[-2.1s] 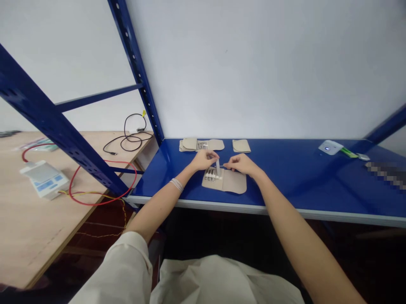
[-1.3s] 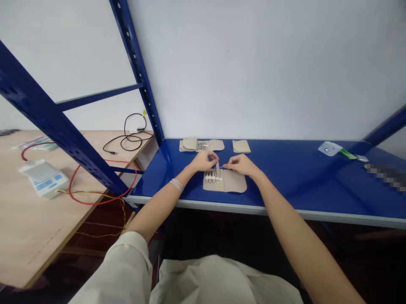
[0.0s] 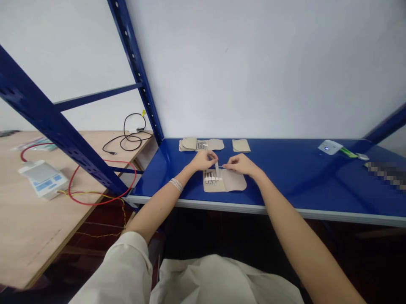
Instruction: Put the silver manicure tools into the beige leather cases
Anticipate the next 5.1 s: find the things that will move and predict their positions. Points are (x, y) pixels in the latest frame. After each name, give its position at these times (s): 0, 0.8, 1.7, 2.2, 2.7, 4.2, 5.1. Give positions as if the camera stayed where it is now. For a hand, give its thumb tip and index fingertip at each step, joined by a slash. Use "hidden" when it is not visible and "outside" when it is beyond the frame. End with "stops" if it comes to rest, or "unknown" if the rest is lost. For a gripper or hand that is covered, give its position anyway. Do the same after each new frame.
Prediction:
right hand: (222, 167)/(229, 170) (223, 169)/(228, 171) (223, 170)/(229, 172) (223, 171)/(228, 172) (221, 166)/(228, 168) (223, 164)/(225, 164) (222, 163)/(223, 164)

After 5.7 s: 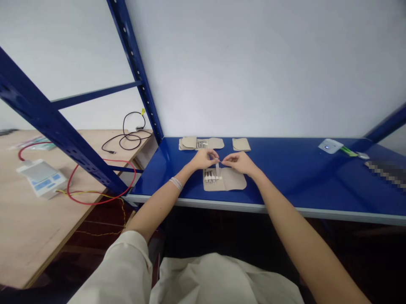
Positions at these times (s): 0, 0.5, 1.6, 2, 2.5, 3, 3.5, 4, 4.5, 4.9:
left hand: (220, 161)/(218, 159) (220, 161)/(218, 159) (218, 163)/(219, 159) (218, 165)/(220, 159) (216, 162)/(220, 159) (216, 160)/(219, 158) (216, 160)/(218, 159) (214, 154)/(217, 153) (216, 155)/(217, 154) (217, 154)/(217, 155)
right hand: (221, 162)/(223, 163) (222, 163)/(223, 163) (222, 165)/(222, 166) (223, 166)/(222, 167) (224, 166)/(223, 168) (223, 168)/(223, 169) (224, 172)/(223, 172) (224, 170)/(223, 171) (224, 161)/(225, 161) (226, 158)/(227, 159)

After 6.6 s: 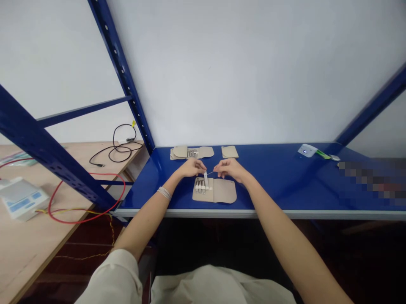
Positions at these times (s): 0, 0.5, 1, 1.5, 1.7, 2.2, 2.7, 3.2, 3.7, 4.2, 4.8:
open beige leather manicure case: (214, 190) (214, 192) (214, 194) (215, 193) (214, 190) (210, 184) (207, 175) (206, 173) (207, 175) (206, 176) (201, 180)
left hand: (206, 172)/(206, 171) (208, 176)/(208, 174) (208, 183)/(210, 178) (201, 204)/(213, 180) (198, 197)/(212, 171) (196, 185)/(201, 168) (196, 181)/(197, 168) (202, 170)/(202, 166) (202, 166)/(201, 168) (202, 166)/(201, 168) (200, 170)/(199, 165)
right hand: (214, 170)/(217, 171) (214, 171)/(218, 171) (214, 170)/(217, 171) (214, 167)/(215, 169) (218, 167)/(218, 164) (209, 177)/(212, 174) (205, 168)/(206, 165) (206, 164)/(209, 161) (206, 166)/(208, 163) (205, 168)/(206, 167) (205, 174)/(206, 173)

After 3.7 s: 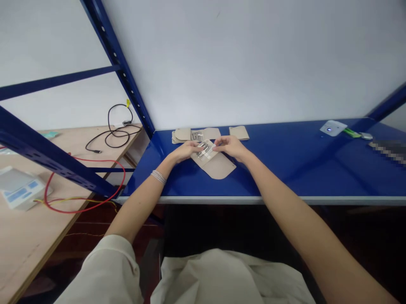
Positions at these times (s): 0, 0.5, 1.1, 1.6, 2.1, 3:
open beige leather manicure case: (213, 160) (212, 161) (207, 165) stops
left hand: (207, 149)/(206, 151) (208, 149)/(206, 152) (205, 153)/(203, 149) (204, 157)/(206, 156) (204, 162)/(203, 159) (206, 165)/(203, 159)
right hand: (212, 150)/(214, 146) (211, 152)/(212, 150) (211, 158)/(212, 157) stops

